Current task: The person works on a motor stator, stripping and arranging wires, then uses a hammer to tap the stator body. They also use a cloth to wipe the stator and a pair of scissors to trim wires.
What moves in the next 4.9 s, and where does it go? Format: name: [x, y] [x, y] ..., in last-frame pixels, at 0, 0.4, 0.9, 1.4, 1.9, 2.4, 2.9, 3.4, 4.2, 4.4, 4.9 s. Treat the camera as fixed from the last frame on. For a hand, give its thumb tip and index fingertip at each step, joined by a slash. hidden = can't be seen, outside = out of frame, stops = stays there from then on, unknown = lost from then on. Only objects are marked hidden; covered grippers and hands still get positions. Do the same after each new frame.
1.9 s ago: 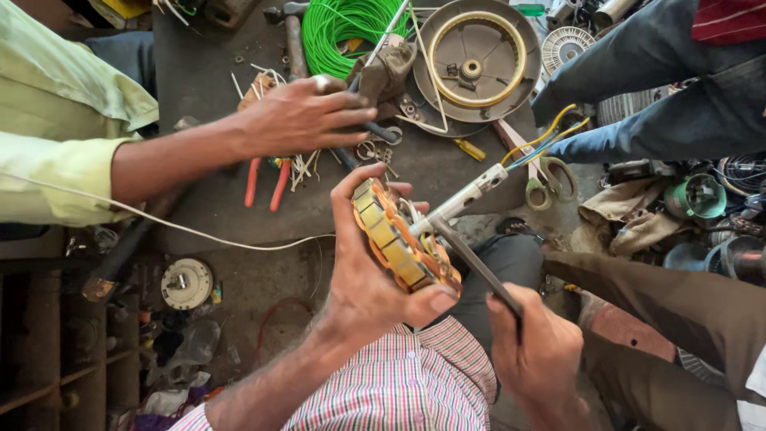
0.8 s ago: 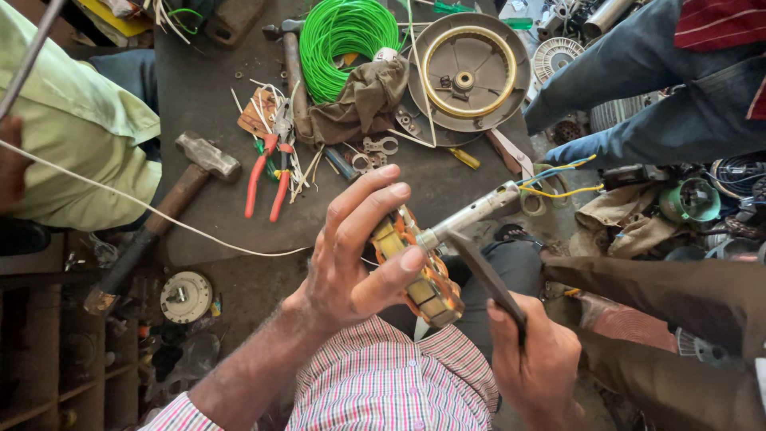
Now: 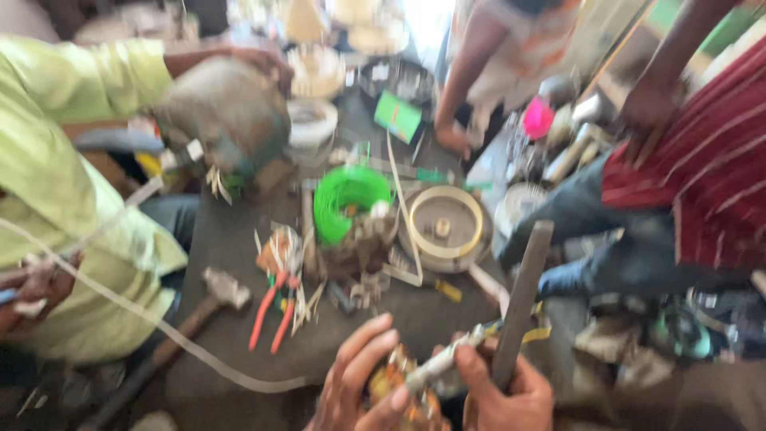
copper-wound motor stator with shaft: [405, 389] [388, 370] [375, 381] [373, 371] [387, 366] [393, 367] [399, 383] [407, 389] [407, 383] [406, 387] [397, 392]
flat metal file: [522, 305] [522, 297] [490, 368] [451, 400] [455, 395] [453, 396] [455, 398] [456, 398] [478, 405] [508, 328] [520, 303]
left hand: [409, 388]/[407, 386] [369, 359]/[357, 323] [345, 387]/[368, 330] [372, 382]/[366, 323] [395, 384]/[375, 310] [405, 387]/[378, 310] outside/[379, 327] [418, 385]/[429, 385] [417, 375]/[434, 388] [429, 411]/[420, 378] outside/[366, 323]
right hand: [463, 353]/[462, 347] [452, 342]/[460, 352] [478, 391]/[478, 389] outside/[470, 422] [464, 425]/[473, 416] [465, 426]/[471, 418] [470, 428]/[475, 419] [470, 429]/[475, 423] [474, 413]/[473, 407] [483, 369]/[471, 352] [468, 359]/[464, 360]

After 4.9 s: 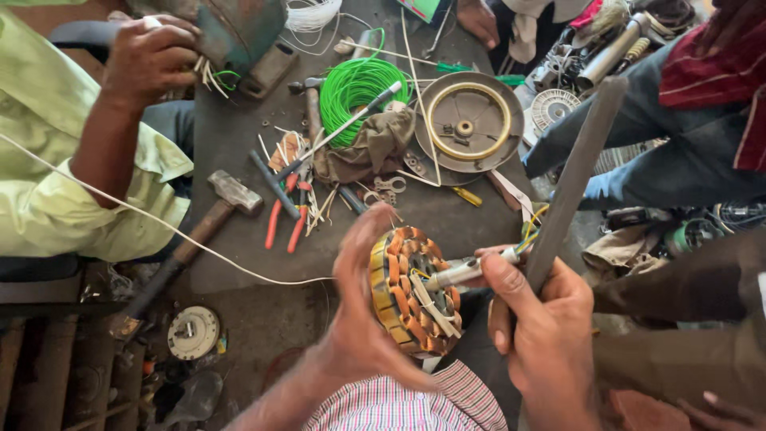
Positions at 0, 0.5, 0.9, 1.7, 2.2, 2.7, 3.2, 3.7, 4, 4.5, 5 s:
copper-wound motor stator with shaft: [414, 291] [391, 284] [388, 277] [397, 261] [400, 278] [326, 306] [321, 318] [373, 276] [412, 281] [427, 297] [489, 299]
flat metal file: [572, 189] [538, 264] [491, 295] [455, 291] [463, 299] [422, 169] [370, 73] [375, 95] stops
left hand: [419, 356]/[378, 219] [375, 299]/[384, 227] [381, 296]/[376, 219] [437, 318]/[375, 207] [452, 333]/[375, 230] [364, 328]/[302, 265] [317, 309]/[296, 279] [395, 302]/[341, 242] [473, 335]/[370, 231] [501, 371]/[382, 239] [501, 385]/[435, 254]
right hand: [495, 259]/[488, 260] [512, 297]/[501, 285] [489, 324]/[488, 313] [473, 324]/[481, 317] [471, 327]/[479, 322] [417, 213]/[415, 198] [379, 125]/[388, 90] [425, 300]/[430, 256] [479, 321]/[452, 265] [463, 346]/[441, 306] [571, 324]/[490, 265]

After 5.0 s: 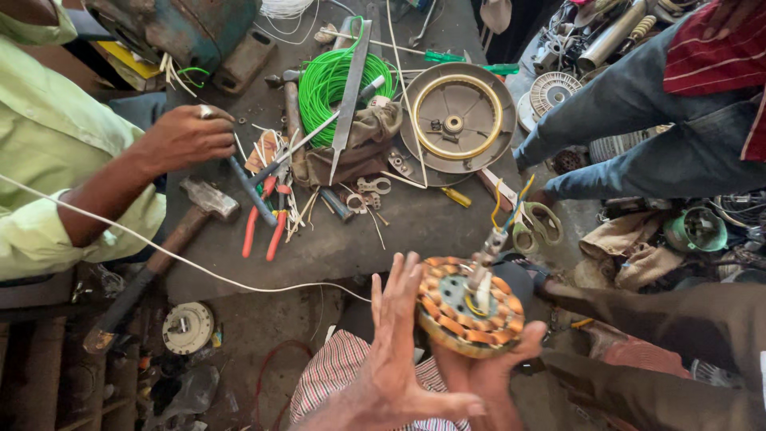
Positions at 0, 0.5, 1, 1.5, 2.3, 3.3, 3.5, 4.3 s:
copper-wound motor stator with shaft: [469, 305] [525, 354] [536, 357] [516, 355] [505, 350] [507, 345] [504, 344] [493, 343]
round motor housing with brass-colored ring: [457, 119] [457, 119] [446, 133] [410, 105] [302, 75] [324, 84] stops
left hand: [475, 400]/[407, 266] [439, 171]/[448, 177] [428, 174]/[436, 188] [388, 155]/[403, 170] [316, 117]/[332, 140] [505, 264]/[512, 268] [498, 262]/[509, 260] [481, 286]/[496, 268]
right hand: [550, 332]/[472, 270] [605, 375]/[534, 303] [602, 363]/[537, 305] [584, 361]/[524, 311] [574, 360]/[513, 313] [578, 354]/[523, 299] [579, 351]/[517, 298] [563, 345]/[505, 295]

